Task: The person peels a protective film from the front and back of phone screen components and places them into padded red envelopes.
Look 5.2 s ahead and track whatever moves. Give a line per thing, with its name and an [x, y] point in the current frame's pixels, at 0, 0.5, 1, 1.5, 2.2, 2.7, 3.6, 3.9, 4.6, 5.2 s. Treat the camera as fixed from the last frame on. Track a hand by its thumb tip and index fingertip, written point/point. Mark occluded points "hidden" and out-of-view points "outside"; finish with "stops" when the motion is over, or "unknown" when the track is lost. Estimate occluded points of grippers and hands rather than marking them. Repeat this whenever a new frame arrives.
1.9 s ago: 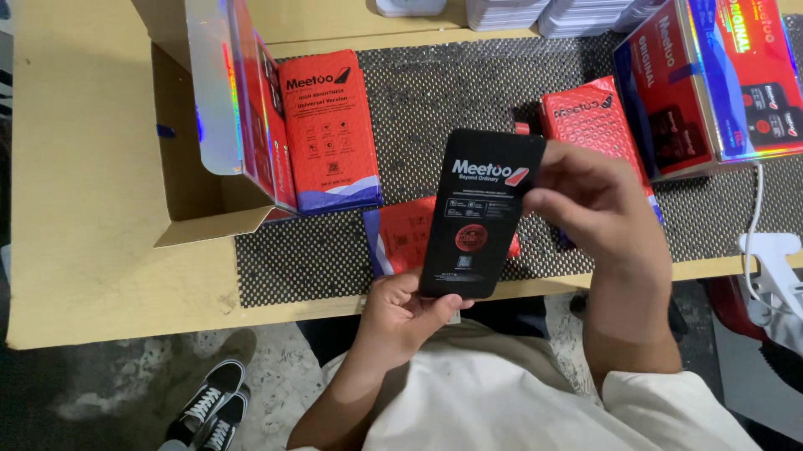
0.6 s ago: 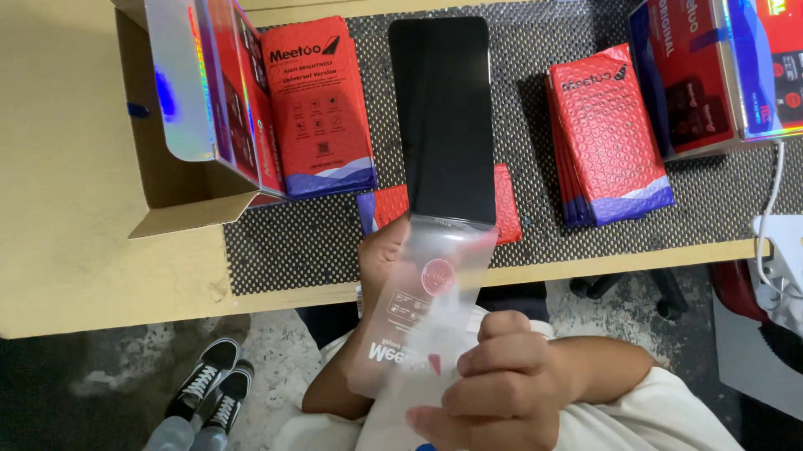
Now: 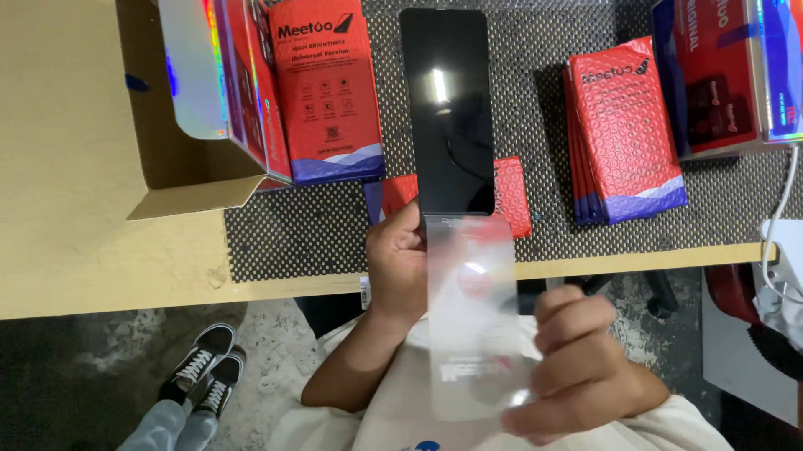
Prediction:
phone screen panel: [449, 113] [457, 121] [493, 133] [489, 144] [504, 158] [499, 133] [540, 125] [559, 128] [570, 116] [576, 109]
clear printed protective film: [474, 316] [570, 260] [534, 204] [520, 153] [509, 151] [499, 130] [540, 125] [559, 128] [570, 116] [576, 109]
left hand: [474, 235]/[450, 237] [466, 229]/[451, 226] [461, 239]/[460, 214] [467, 248]/[466, 228] [470, 264]/[457, 258] [470, 250]/[467, 220] [467, 238]/[468, 209] [472, 230]/[488, 212] [474, 233]/[478, 191] [447, 230]/[462, 165]
right hand: [530, 426]/[508, 423] [689, 263]/[688, 280] [645, 195]/[660, 178] [631, 77]/[654, 70] [598, 152]/[562, 101] [517, 232]/[507, 198] [497, 225]/[500, 209] [502, 216]/[506, 202] [510, 218]/[518, 198] [516, 216]/[526, 195]

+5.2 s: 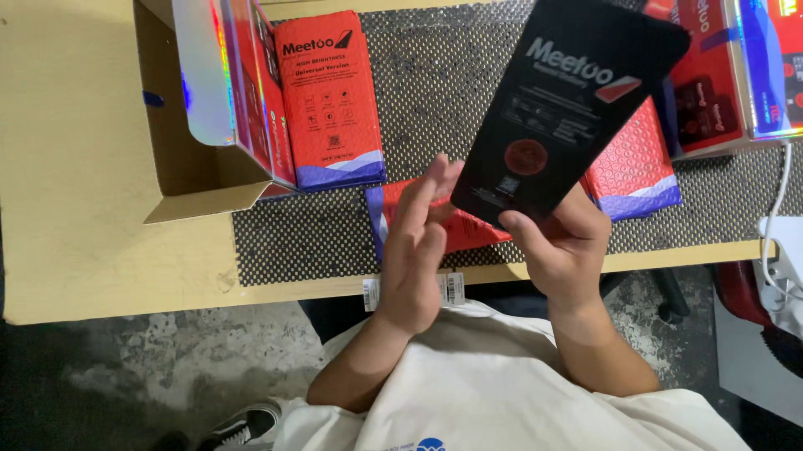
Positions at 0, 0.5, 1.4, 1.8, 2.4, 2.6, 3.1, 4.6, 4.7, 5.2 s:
phone screen panel: [565, 113] [442, 143] [409, 152] [458, 170] [456, 178] [479, 180] [434, 174] [608, 163] [644, 159] [659, 115]
clear printed protective film: [565, 113] hidden hidden hidden hidden hidden hidden [608, 163] [644, 159] [659, 115]
red padded envelope: [454, 219] [454, 219] [454, 219] [454, 219] [454, 219] [454, 219] [454, 219] [455, 213] [463, 214] [504, 219]
white barcode sticker: hidden hidden [488, 267] [494, 227] [440, 198] [457, 200] [428, 182] hidden hidden hidden
left hand: [441, 229]/[455, 167] [438, 228]/[465, 171] [415, 267]/[420, 213] [448, 277]/[460, 223] [453, 273]/[468, 219] [463, 275]/[484, 228] [421, 274]/[467, 197] [488, 254]/[476, 166] [498, 255]/[479, 164] [522, 267]/[500, 166]
right hand: [511, 217]/[520, 197] [446, 276]/[460, 206] [513, 297]/[493, 288] [492, 241]/[519, 217] [449, 190]/[513, 157] [444, 191]/[545, 143] [515, 269]/[531, 253] [609, 201]/[610, 173] [639, 202]/[648, 169] [626, 176]/[645, 132]

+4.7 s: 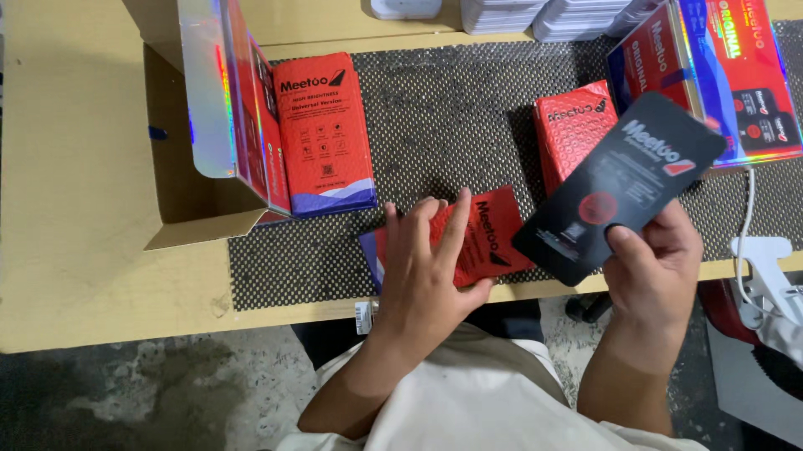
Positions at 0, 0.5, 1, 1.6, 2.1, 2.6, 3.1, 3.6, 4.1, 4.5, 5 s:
phone screen panel: [619, 188] [628, 149] [510, 184] hidden hidden hidden hidden hidden hidden [595, 202] [569, 205]
clear printed protective film: [619, 188] [628, 149] [510, 184] hidden hidden hidden hidden hidden hidden hidden hidden
red padded envelope: [452, 241] [491, 246] [481, 232] [615, 135] [592, 166] [578, 163] stops
red padded envelope: [322, 134] [322, 134] [322, 134] [322, 134] [342, 172] [449, 248] [456, 243] [449, 254] [454, 260] [411, 231] [495, 232]
left hand: [488, 279]/[466, 194] [510, 291]/[485, 196] [505, 265]/[442, 183] [392, 238]/[342, 175] [350, 238]/[340, 212] [403, 291]/[386, 278] [440, 285]/[397, 205] [427, 294]/[404, 220] [430, 295]/[415, 219] [408, 274]/[365, 205] [466, 308]/[424, 206]
right hand: [616, 227]/[623, 197] [601, 204]/[616, 164] [525, 290]/[531, 205] [643, 189]/[670, 109] [603, 193]/[617, 153] [619, 241]/[618, 189] [549, 249]/[565, 231] [555, 255]/[561, 240] [526, 272]/[516, 278] [667, 208]/[659, 226] [651, 202]/[640, 229]

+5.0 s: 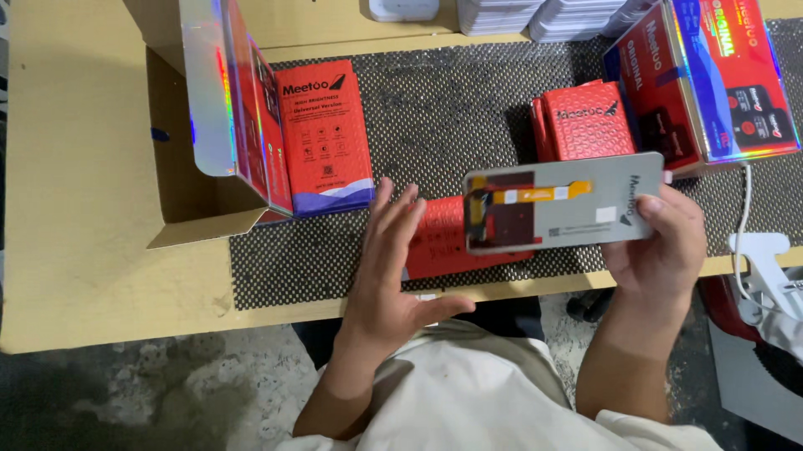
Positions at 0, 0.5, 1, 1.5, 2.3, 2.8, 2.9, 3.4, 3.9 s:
phone screen panel: [565, 203] [455, 218] [432, 182] [427, 154] [427, 152] [412, 157] [416, 163] [419, 166] [426, 164]
left hand: [462, 304]/[420, 204] [454, 303]/[447, 225] [439, 266]/[425, 186] [435, 254]/[411, 164] [420, 243]/[409, 170] [422, 279]/[396, 154] [419, 278]/[397, 156] [414, 272]/[405, 166] [419, 265]/[414, 162]
right hand: [646, 200]/[635, 226] [519, 188]/[517, 132] [469, 221]/[460, 188] [430, 245]/[426, 233] [445, 256]/[440, 233] [434, 307]/[435, 312] [433, 302]/[431, 310] [438, 306]/[433, 306] [447, 321]/[443, 324]

